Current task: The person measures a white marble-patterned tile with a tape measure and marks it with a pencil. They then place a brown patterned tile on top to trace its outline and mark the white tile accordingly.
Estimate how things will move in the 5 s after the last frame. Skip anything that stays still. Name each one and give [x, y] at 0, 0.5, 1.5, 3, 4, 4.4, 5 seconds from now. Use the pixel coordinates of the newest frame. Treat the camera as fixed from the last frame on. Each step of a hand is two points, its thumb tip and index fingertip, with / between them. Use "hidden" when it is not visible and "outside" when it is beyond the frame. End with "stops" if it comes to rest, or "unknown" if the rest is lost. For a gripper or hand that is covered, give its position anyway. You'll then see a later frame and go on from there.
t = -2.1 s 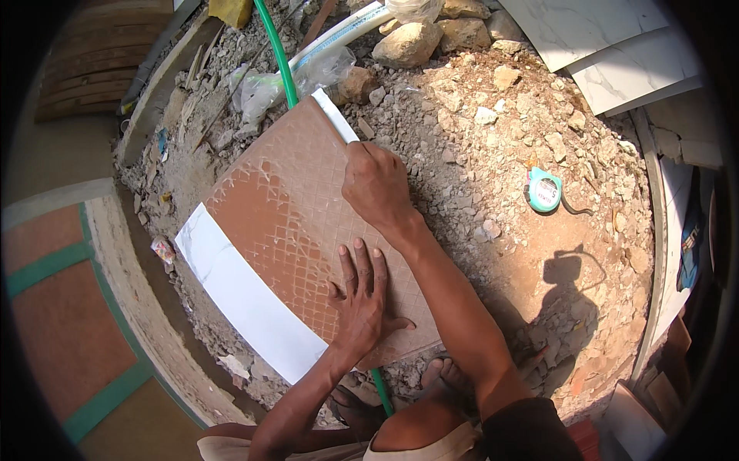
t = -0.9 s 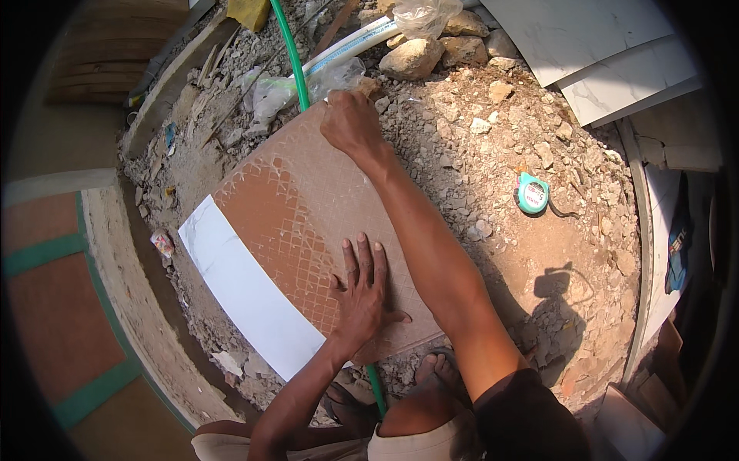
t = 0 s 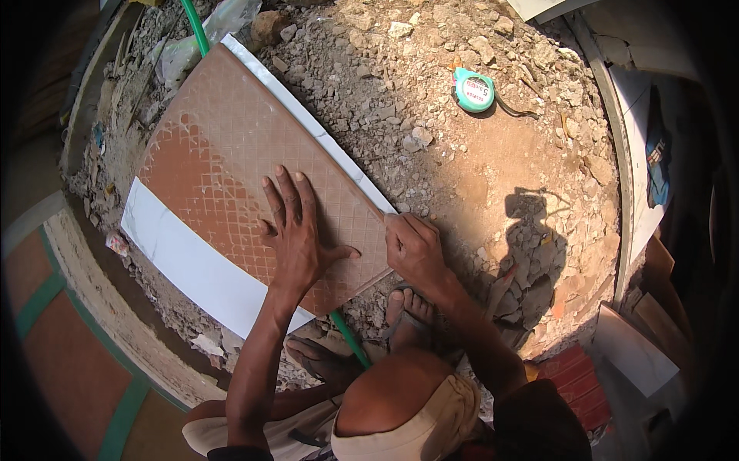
small thin pencil: hidden hidden [413, 239] hidden [406, 243] [390, 178] hidden
right hand: [393, 228]/[391, 222] [371, 201]/[371, 202] [429, 268]/[427, 260] [424, 269]/[421, 258] [418, 263]/[417, 252] [394, 190]/[398, 183] [358, 221]/[363, 210]

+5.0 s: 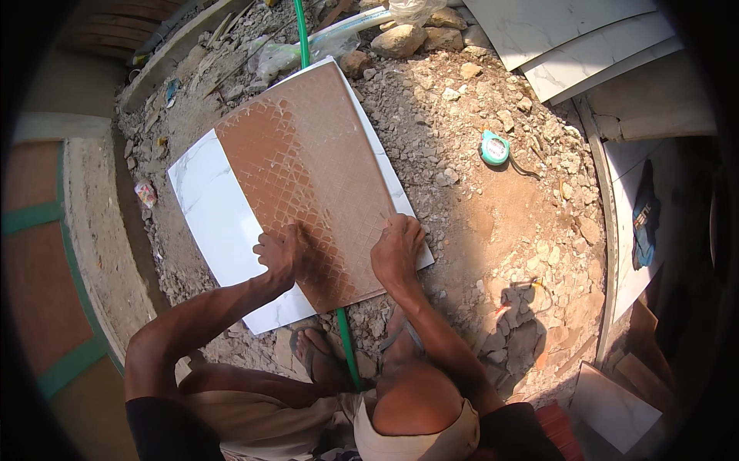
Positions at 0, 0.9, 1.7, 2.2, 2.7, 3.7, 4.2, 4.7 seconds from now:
brown patterned tile: [314, 184] [316, 200] [571, 161] [521, 187] [506, 187] [582, 158] [434, 19] [414, 28]
small thin pencil: hidden hidden [702, 214] hidden hidden [673, 284] [518, 7] [478, 30]
left hand: [294, 226]/[269, 240] [251, 215]/[265, 235] [537, 240]/[515, 246] [502, 252]/[496, 251] [489, 250]/[483, 258] [556, 237]/[515, 213] [400, 27]/[392, 31] [387, 48]/[379, 44]
right hand: [387, 231]/[393, 224] [402, 218]/[407, 215] [703, 228]/[701, 225] [619, 203]/[618, 200] [596, 213]/[594, 211] [671, 280]/[664, 281] [524, 13]/[523, 18] [483, 37]/[484, 40]

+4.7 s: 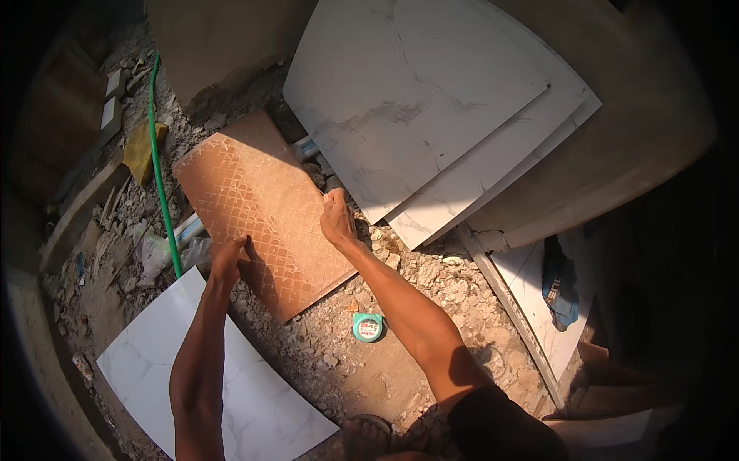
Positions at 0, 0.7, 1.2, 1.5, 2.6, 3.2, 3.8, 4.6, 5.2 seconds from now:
white marble-patterned tile: [410, 92] [410, 92] [395, 83] [391, 82] [420, 93] [502, 126] [514, 161] [292, 246] [292, 416]
left hand: [243, 236]/[238, 227] [206, 346]/[183, 319] [152, 419]/[125, 384] [145, 446]/[121, 417] [159, 423]/[139, 396] [281, 108]/[313, 123] [314, 92]/[338, 120] unknown
right hand: [327, 200]/[329, 202] [413, 322]/[415, 317] [447, 35]/[477, 23] [441, 24]/[482, 18] [477, 41]/[497, 60] [560, 314]/[570, 297] [614, 339]/[598, 346] unknown

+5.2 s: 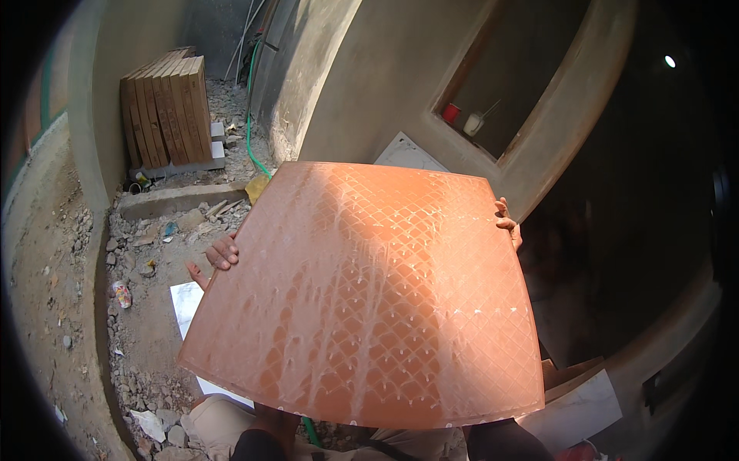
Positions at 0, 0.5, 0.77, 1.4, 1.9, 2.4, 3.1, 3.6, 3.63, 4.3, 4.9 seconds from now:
white marble-patterned tile: [372, 282] [366, 282] [363, 281] [366, 282] [366, 287] [373, 292] [329, 172] [306, 259] [308, 259] [353, 249] [295, 297]
left hand: [188, 262]/[223, 269] [190, 259]/[228, 270] [186, 260]/[226, 270] [182, 262]/[221, 268] [188, 261]/[227, 269] [198, 260]/[234, 271] [183, 228]/[208, 217] [211, 308]/[234, 310] [217, 312]/[240, 314] [320, 350]/[339, 349] [305, 392]/[323, 389]
right hand: [526, 203]/[513, 195] [531, 205]/[518, 198] [532, 204]/[520, 198] [532, 209]/[521, 202] [532, 210]/[522, 205] [532, 211]/[523, 204] [498, 135]/[479, 161] [422, 172]/[428, 191] [421, 173]/[427, 192] [404, 126]/[418, 142] [315, 190]/[332, 196]

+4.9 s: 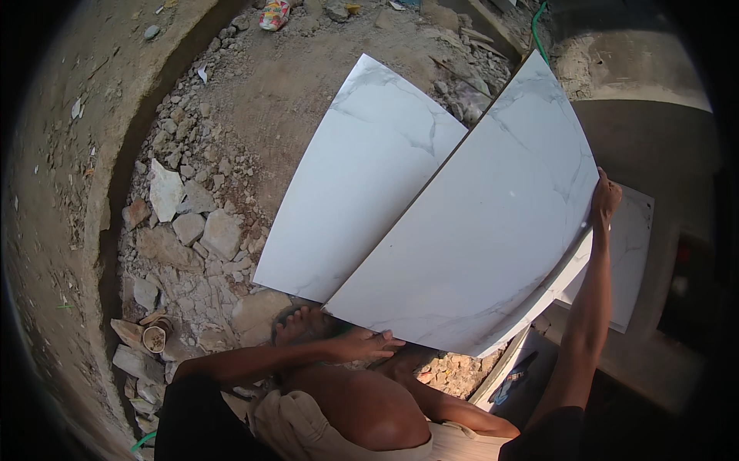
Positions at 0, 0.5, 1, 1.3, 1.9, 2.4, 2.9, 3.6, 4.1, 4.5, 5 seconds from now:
white marble-patterned tile: [491, 230] [397, 201] [380, 194] [390, 203] [395, 200] [414, 213] [509, 218] [418, 208] [387, 197] [383, 190] [400, 195]
left hand: [392, 331]/[401, 330] [335, 315]/[343, 314] [312, 301]/[327, 307] [331, 302]/[343, 314] [337, 299]/[350, 310] [353, 313]/[369, 322] [413, 330]/[427, 330] [365, 337]/[369, 313] [341, 321]/[349, 309] [330, 312]/[334, 308] [334, 312]/[336, 308]
right hand: [601, 168]/[604, 193] [501, 116]/[499, 144] [472, 110]/[471, 133] [485, 121]/[484, 142] [488, 119]/[489, 142] [505, 127]/[507, 143] [587, 153]/[583, 157] [514, 118]/[514, 136] [477, 114]/[487, 140] [465, 115]/[473, 131] [467, 123]/[475, 132]

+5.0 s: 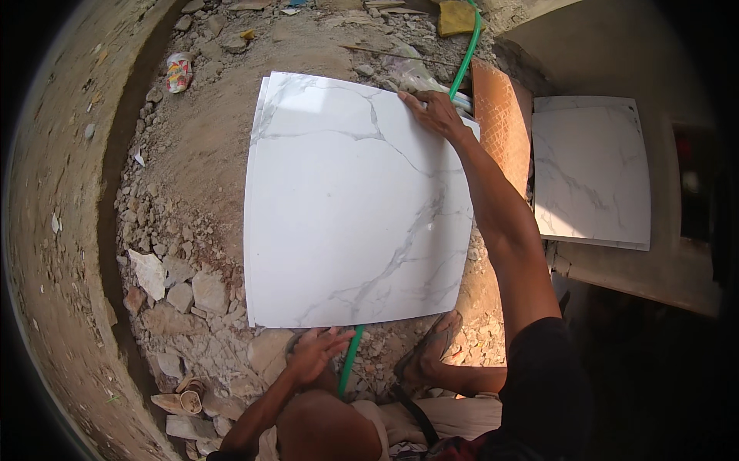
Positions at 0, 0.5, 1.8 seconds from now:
left hand: [334, 330]/[339, 324] [340, 327]/[350, 330] [348, 322]/[355, 327]
right hand: [402, 96]/[417, 100] [404, 102]/[417, 105] [417, 110]/[429, 110]

